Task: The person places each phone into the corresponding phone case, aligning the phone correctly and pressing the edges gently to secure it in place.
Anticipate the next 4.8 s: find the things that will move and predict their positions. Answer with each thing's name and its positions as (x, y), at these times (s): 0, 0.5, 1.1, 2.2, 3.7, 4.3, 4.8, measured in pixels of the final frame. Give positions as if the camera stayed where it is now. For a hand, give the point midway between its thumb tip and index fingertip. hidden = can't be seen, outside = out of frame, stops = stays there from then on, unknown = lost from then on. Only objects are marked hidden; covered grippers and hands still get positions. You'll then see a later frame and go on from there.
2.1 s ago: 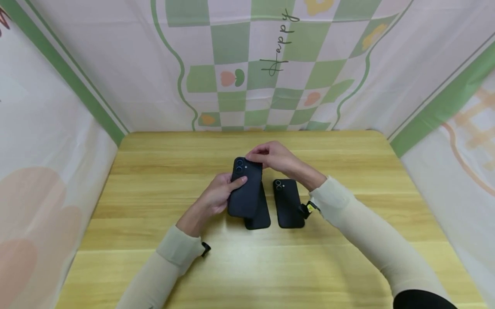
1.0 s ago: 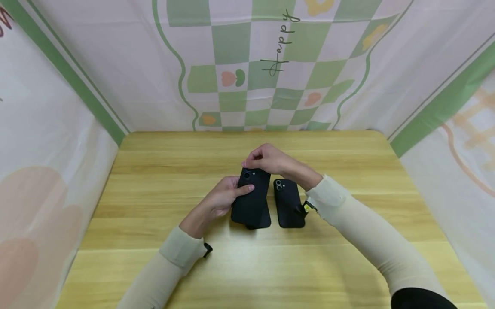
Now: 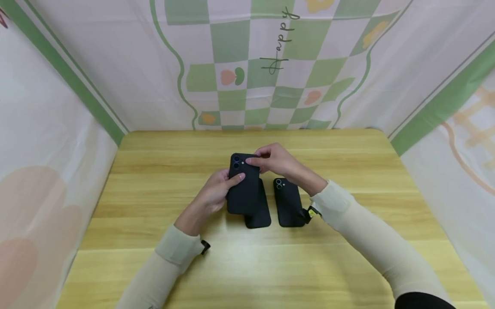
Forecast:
phone in black case: (244, 184) (242, 180) (237, 172) (232, 170) (226, 174) stops
left hand: (257, 174) (254, 167) (246, 159) (241, 156) (234, 155) stops
right hand: (260, 163) (261, 161) (257, 168) (249, 187) (251, 195) (252, 194) (258, 196)

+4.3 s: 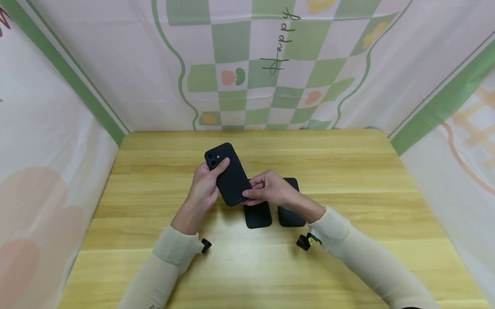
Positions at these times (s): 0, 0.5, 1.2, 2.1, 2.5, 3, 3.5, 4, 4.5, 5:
phone in black case: (229, 174) (229, 174) (234, 173) (236, 165) (235, 164) (236, 166) (237, 165) (236, 162) (235, 162) (234, 186)
left hand: (237, 155) (237, 155) (234, 160) (231, 155) (231, 154) (231, 155) (231, 154) (235, 155) (241, 162) (240, 183)
right hand: (252, 194) (258, 195) (267, 176) (269, 172) (265, 174) (266, 175) (267, 178) (273, 178) (260, 177) (256, 184)

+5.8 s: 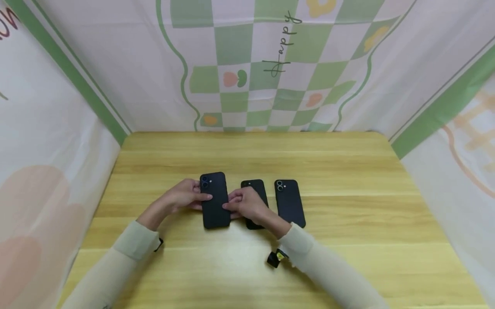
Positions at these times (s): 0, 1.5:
left hand: (221, 194) (214, 204)

